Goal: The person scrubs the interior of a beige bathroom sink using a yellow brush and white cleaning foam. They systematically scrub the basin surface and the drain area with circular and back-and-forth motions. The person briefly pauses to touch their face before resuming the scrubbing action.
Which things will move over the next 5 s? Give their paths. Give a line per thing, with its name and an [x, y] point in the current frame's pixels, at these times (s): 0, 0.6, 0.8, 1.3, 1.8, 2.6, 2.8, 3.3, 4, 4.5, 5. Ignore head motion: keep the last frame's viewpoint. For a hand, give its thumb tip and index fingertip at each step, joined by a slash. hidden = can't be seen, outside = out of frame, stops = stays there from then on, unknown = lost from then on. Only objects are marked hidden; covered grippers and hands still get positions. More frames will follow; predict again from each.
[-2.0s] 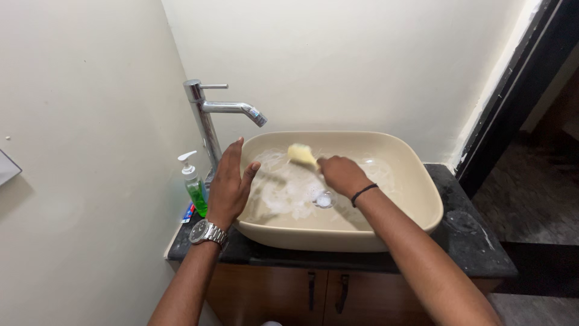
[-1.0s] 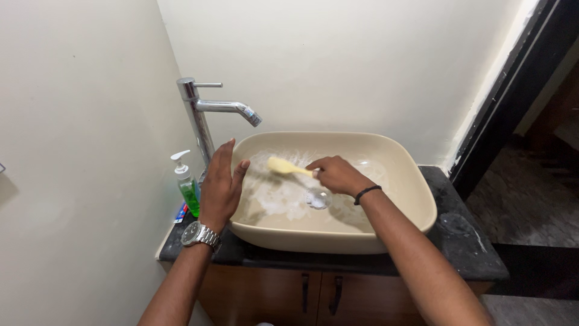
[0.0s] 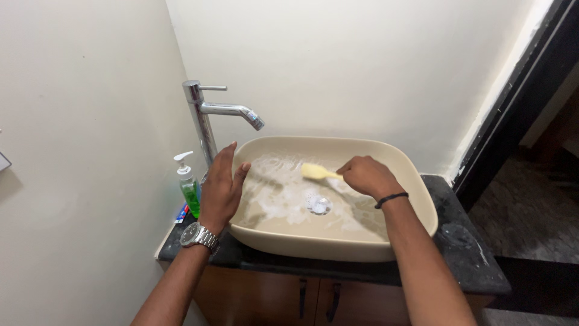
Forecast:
yellow scrub brush: [332, 176] [344, 167] [336, 175] [346, 181] [357, 177] [362, 167] [351, 176] [353, 185] [362, 183] [370, 185] [368, 191]
left hand: [247, 164]/[234, 143] [248, 164]/[234, 145] [249, 166]/[236, 145] [252, 168]/[240, 145] [276, 186]/[275, 164] [302, 191]/[299, 188] [299, 187]/[296, 185] [295, 187]/[289, 190] stops
right hand: [352, 173]/[338, 171] [359, 173]/[349, 167] [352, 177]/[342, 175] [360, 184]/[351, 182] [373, 181]/[368, 179] [377, 180]/[369, 174] [372, 187]/[362, 180] [375, 188]/[366, 187] [377, 192]/[371, 190] [387, 193]/[377, 187] [386, 205]/[375, 195]

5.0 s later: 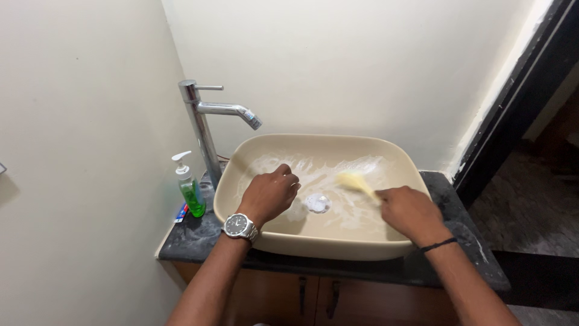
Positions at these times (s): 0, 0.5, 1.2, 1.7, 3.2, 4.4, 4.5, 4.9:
yellow scrub brush: [370, 191] [393, 174] [366, 188] [365, 179] [344, 191] [334, 189] [327, 197] [327, 198]
right hand: [389, 205]/[377, 195] [399, 192]/[398, 190] [382, 205]/[373, 195] [385, 195]/[370, 182] [362, 202]/[356, 197] [356, 199]/[352, 193] [349, 201]/[346, 198] [350, 201]/[353, 209]

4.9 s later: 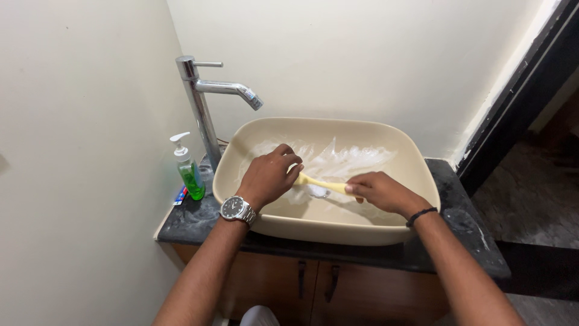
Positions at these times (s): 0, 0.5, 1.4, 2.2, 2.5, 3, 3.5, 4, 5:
yellow scrub brush: [327, 185] [346, 164] [333, 171] [327, 178] [334, 175] [344, 168] [336, 171] [342, 165] [343, 156]
left hand: [300, 166]/[297, 165] [299, 167]/[296, 167] [298, 165]/[296, 164] [290, 157]/[290, 158] [287, 154]/[285, 156] stops
right hand: [350, 188]/[352, 196] [361, 173]/[364, 172] [354, 179]/[358, 178] [359, 172]/[357, 177] [363, 167]/[373, 177] [369, 161]/[378, 172] [362, 170]/[370, 183] [360, 173]/[361, 172] [365, 169]/[366, 170]

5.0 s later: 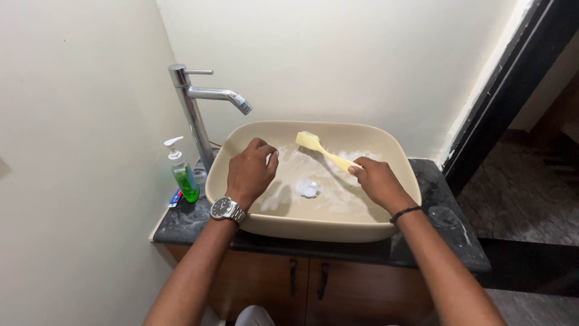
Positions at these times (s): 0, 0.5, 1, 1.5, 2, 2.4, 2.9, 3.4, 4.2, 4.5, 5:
yellow scrub brush: [331, 157] [334, 156] [329, 164] [347, 151] [359, 152] [312, 176] [335, 188] [336, 195] [323, 166] [318, 168] [317, 168]
left hand: [275, 154]/[274, 156] [276, 154]/[274, 156] [276, 153]/[274, 156] [276, 153]/[275, 154] [281, 166]/[280, 164] [294, 172]/[296, 167] [291, 183]/[298, 169] [294, 179]/[297, 167] [269, 156]/[270, 155] [266, 168]/[269, 151] [283, 175]/[289, 163]
right hand: [352, 169]/[354, 170] [360, 163]/[359, 166] [347, 166]/[349, 168] [371, 147]/[374, 145] [387, 147]/[396, 150] [362, 149]/[336, 150] [346, 184]/[345, 186] [348, 171]/[347, 174] [342, 165]/[343, 169] [339, 166]/[336, 166] [343, 168]/[330, 166]

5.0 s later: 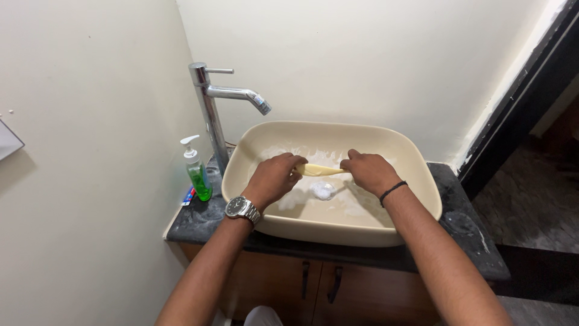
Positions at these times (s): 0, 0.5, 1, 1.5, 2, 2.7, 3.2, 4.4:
yellow scrub brush: [332, 170] [327, 161] [327, 164] [324, 169] [323, 175] [295, 160] [283, 160] [280, 156]
left hand: [298, 176]/[304, 164] [310, 170]/[303, 157] [318, 182]/[307, 165] [310, 180]/[307, 168] [305, 184]/[306, 171] [294, 169]/[299, 160] [283, 161]/[287, 157] [284, 163]/[289, 157]
right hand: [358, 170]/[345, 168] [345, 169]/[345, 166] [342, 169]/[343, 167] [340, 179]/[339, 163] [347, 169]/[356, 171] [353, 165]/[364, 170] [355, 166]/[365, 171] [356, 170]/[368, 176]

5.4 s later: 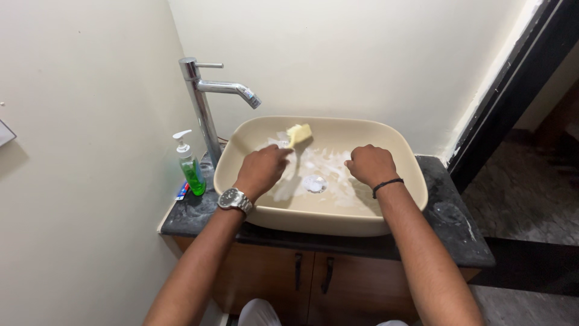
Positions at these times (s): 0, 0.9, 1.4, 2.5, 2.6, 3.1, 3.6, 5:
yellow scrub brush: [289, 148] [287, 147] [295, 151] [294, 149] [304, 155] [303, 157] [304, 158] [299, 149]
left hand: [287, 162]/[292, 152] [282, 160]/[279, 148] [281, 161]/[285, 152] [283, 157]/[292, 146] [286, 166]/[297, 152] [285, 166]/[295, 154] [287, 166]/[295, 154] [284, 160]/[286, 151]

